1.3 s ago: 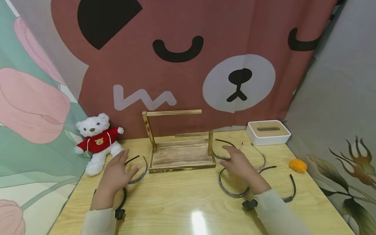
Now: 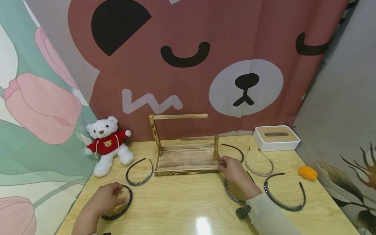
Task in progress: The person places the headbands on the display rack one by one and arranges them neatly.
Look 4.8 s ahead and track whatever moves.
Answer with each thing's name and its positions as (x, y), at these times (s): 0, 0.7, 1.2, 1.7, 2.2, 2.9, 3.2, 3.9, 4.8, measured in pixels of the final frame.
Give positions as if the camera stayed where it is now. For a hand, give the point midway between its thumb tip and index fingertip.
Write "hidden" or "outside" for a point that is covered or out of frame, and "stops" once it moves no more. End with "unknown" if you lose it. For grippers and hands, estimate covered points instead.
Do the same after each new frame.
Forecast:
dark navy toothed headband: (119, 213) (124, 208) (126, 207) (121, 195) (118, 175) (126, 154) (128, 145) (133, 122) (148, 103)
left hand: (127, 195) (125, 210) (125, 215) (119, 203) (114, 184) (123, 158) (127, 151) (131, 123) (147, 105)

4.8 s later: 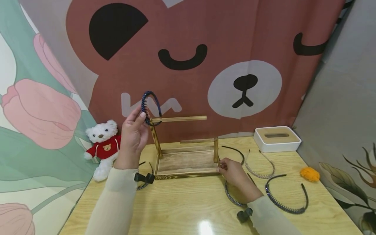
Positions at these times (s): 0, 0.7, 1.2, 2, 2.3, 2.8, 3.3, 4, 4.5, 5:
dark navy toothed headband: (146, 106) (160, 122) (161, 126) stops
light blue rhinestone headband: (143, 186) (143, 186) (143, 186) (143, 186) (143, 186) (143, 186) (143, 186) (142, 184) (143, 181) (134, 161)
left hand: (145, 108) (161, 122) (162, 125) (160, 125) (159, 127) (152, 155) (141, 182) (138, 189) (136, 188) (133, 166)

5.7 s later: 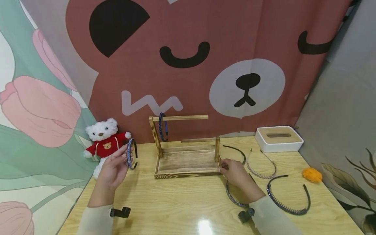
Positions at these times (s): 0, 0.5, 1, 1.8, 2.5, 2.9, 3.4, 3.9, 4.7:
light blue rhinestone headband: (130, 153) (126, 137) (122, 117) (141, 110) (153, 123) (156, 126) stops
left hand: (129, 149) (126, 134) (121, 113) (138, 105) (151, 117) (154, 120) (155, 120) (151, 129) (159, 165)

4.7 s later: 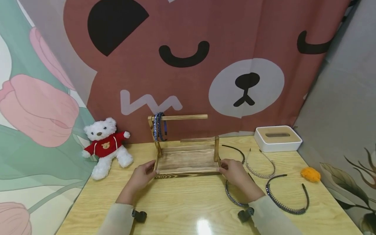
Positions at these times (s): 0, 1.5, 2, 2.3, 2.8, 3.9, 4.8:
blue rhinestone headband: (232, 199) (232, 199) (232, 199) (232, 199) (235, 201) (238, 154) (247, 123)
right hand: (220, 166) (219, 167) (232, 177) (243, 190) (246, 210) (252, 165) (253, 128)

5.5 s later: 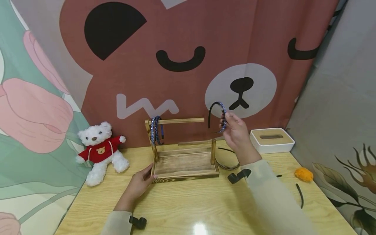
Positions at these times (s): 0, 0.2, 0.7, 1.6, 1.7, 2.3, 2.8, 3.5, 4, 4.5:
blue rhinestone headband: (223, 114) (214, 115) (189, 120) (165, 128) (163, 128) stops
right hand: (227, 113) (218, 114) (191, 118) (164, 124) (163, 124) (162, 125) (179, 134) (242, 160) (245, 167) (265, 185)

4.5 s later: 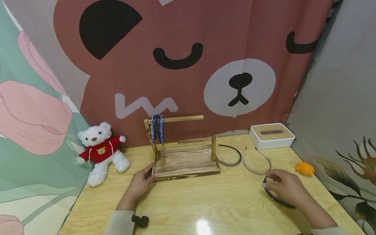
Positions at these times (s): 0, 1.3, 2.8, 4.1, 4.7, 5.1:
black beaded toothed headband: (279, 200) (273, 170) (227, 118) (171, 124) (166, 128) (166, 128)
right hand: (266, 181) (281, 183) (231, 112) (173, 119) (167, 122) (172, 123)

